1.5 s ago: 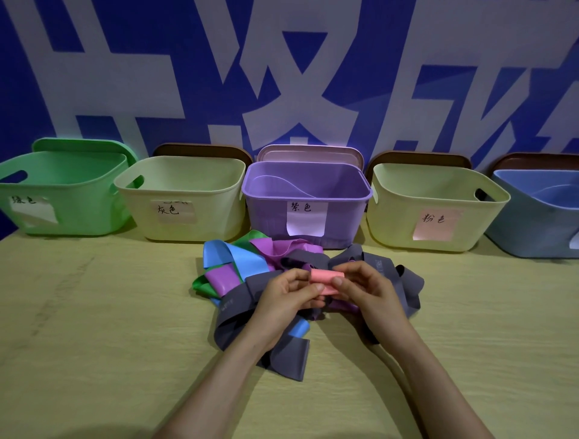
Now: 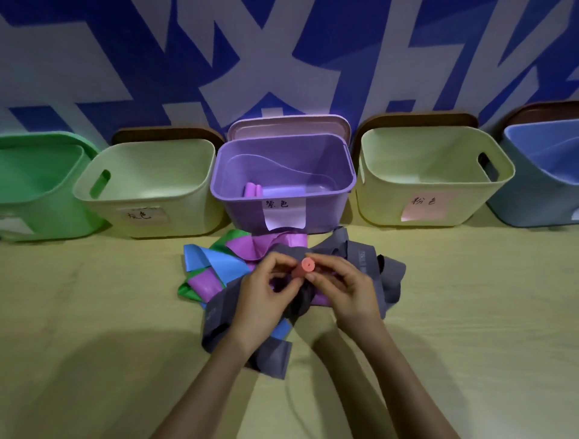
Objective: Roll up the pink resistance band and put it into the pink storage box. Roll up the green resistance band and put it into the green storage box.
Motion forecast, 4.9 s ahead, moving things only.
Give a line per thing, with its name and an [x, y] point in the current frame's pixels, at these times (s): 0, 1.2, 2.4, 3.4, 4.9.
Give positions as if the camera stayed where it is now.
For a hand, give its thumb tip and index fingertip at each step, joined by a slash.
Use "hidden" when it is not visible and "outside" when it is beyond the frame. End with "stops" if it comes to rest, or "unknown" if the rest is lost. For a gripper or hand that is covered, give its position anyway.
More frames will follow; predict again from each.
pink resistance band: [306, 266] [403, 135] [389, 173] hidden hidden
green resistance band: [226, 241] [226, 241] [226, 241] [226, 241] [282, 222]
purple resistance band: [261, 245] [261, 245] [261, 245] [261, 245] [296, 195]
left hand: [302, 277]/[298, 266] [395, 142]/[399, 145] [405, 138]/[388, 162] [242, 281]/[229, 253] [279, 241]/[263, 187]
right hand: [308, 275]/[307, 255] [407, 139]/[404, 133] [403, 157]/[411, 165] [267, 276]/[258, 253] [318, 144]/[304, 157]

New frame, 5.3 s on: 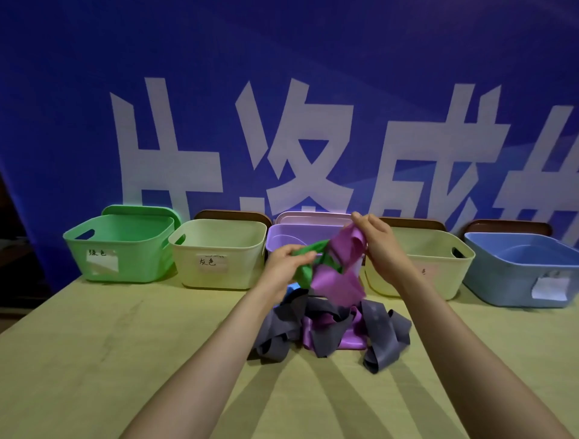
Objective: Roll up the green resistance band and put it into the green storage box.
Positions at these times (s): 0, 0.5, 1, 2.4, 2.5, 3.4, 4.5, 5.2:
green resistance band: [312, 261] [312, 268] [318, 256] [313, 270] [300, 272] [310, 284] [330, 292] [332, 283]
purple resistance band: [342, 269] [328, 296] [324, 291] [347, 292] [358, 291] [370, 362] stops
left hand: [315, 256]/[312, 252] [276, 255]/[282, 259] [288, 251]/[285, 251] [279, 233]/[279, 230] [281, 235]/[280, 232] [330, 222]/[332, 215] [301, 262]/[301, 270] [330, 227]/[328, 222]
right hand: [352, 213]/[352, 230] [355, 234]/[366, 242] [340, 260]/[342, 256] [369, 247]/[361, 243] [370, 250]/[360, 251] [330, 266]/[328, 253] [358, 229]/[346, 223] [343, 225]/[343, 224]

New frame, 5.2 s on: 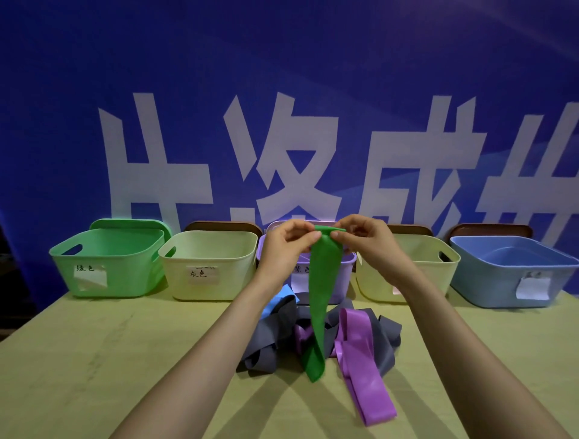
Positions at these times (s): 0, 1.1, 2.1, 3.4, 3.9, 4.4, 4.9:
green resistance band: [321, 290] [337, 289] [325, 412] [326, 390] stops
left hand: [318, 234]/[315, 230] [334, 266]/[336, 262] [318, 315]/[311, 305] [321, 319]/[323, 316] [321, 320]/[323, 320] [319, 320]/[319, 316] [326, 326]/[325, 323]
right hand: [331, 233]/[331, 231] [342, 221]/[342, 213] [324, 320]/[321, 311] [328, 319]/[325, 315] [327, 325]/[325, 318] [323, 325]/[324, 311] [330, 315]/[328, 314]

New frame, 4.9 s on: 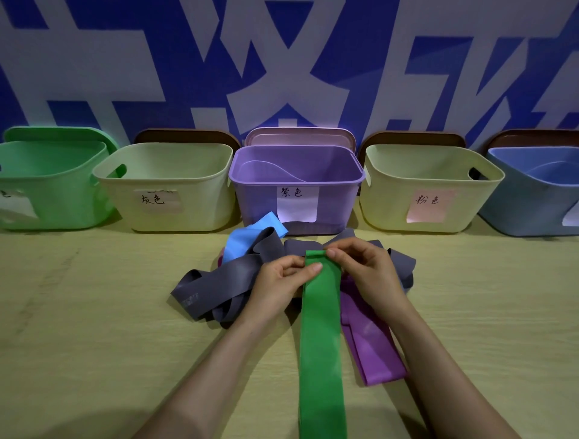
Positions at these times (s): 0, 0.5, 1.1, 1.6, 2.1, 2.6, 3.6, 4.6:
green resistance band: [321, 342] [322, 342] [321, 341] [322, 341] [323, 339] [318, 335] [323, 329] [320, 312]
left hand: [320, 267]/[320, 263] [314, 267]/[321, 260] [313, 260]/[313, 256] [319, 264]/[317, 258] [316, 269]/[320, 261] [313, 263]/[311, 254] [311, 255]/[319, 259] [318, 263]/[321, 260]
right hand: [327, 253]/[324, 251] [324, 264]/[325, 254] [323, 266]/[322, 249] [325, 258]/[321, 255] [323, 266]/[322, 257] [321, 267]/[320, 244] [319, 267]/[319, 243] [324, 269]/[324, 254]

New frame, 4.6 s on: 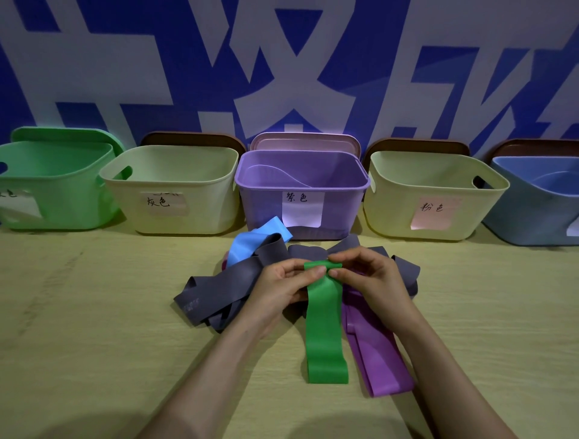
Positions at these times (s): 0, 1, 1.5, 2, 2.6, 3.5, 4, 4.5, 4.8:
green resistance band: [325, 319] [327, 305] [325, 303] [322, 289] [328, 286] [325, 285] [319, 272] [321, 280] [324, 273]
left hand: [324, 268]/[326, 265] [325, 274]/[321, 263] [319, 264]/[322, 264] [318, 270]/[312, 256] [326, 274]/[331, 263] [324, 278]/[326, 264] [316, 261]/[318, 251] [319, 274]/[319, 248] [327, 279]/[328, 264]
right hand: [330, 275]/[330, 260] [334, 261]/[329, 260] [330, 273]/[327, 256] [327, 274]/[326, 252] [337, 259]/[330, 256] [329, 274]/[330, 255] [326, 272]/[330, 249] [331, 264]/[327, 261] [331, 272]/[331, 255]

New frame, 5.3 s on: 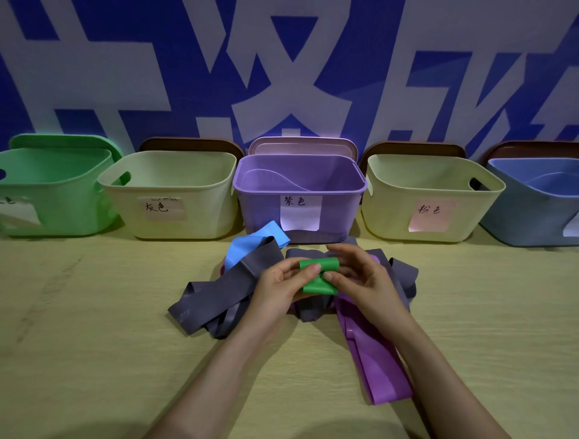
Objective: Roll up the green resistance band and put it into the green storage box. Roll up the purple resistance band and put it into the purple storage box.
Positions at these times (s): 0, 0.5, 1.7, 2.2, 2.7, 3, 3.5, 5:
green resistance band: [320, 273] [318, 270] [322, 269] [289, 173] [68, 62] [32, 107] [56, 180] hidden
left hand: [318, 267]/[321, 261] [320, 278]/[316, 258] [320, 282]/[317, 269] [288, 194]/[282, 177] [73, 77]/[55, 52] [30, 115]/[20, 108] [38, 177]/[48, 177] [43, 106]/[50, 102]
right hand: [325, 276]/[325, 251] [330, 270]/[327, 258] [328, 277]/[333, 258] [292, 180]/[294, 165] [65, 69]/[79, 64] [33, 115]/[41, 102] [62, 184]/[64, 181] [73, 87]/[72, 91]

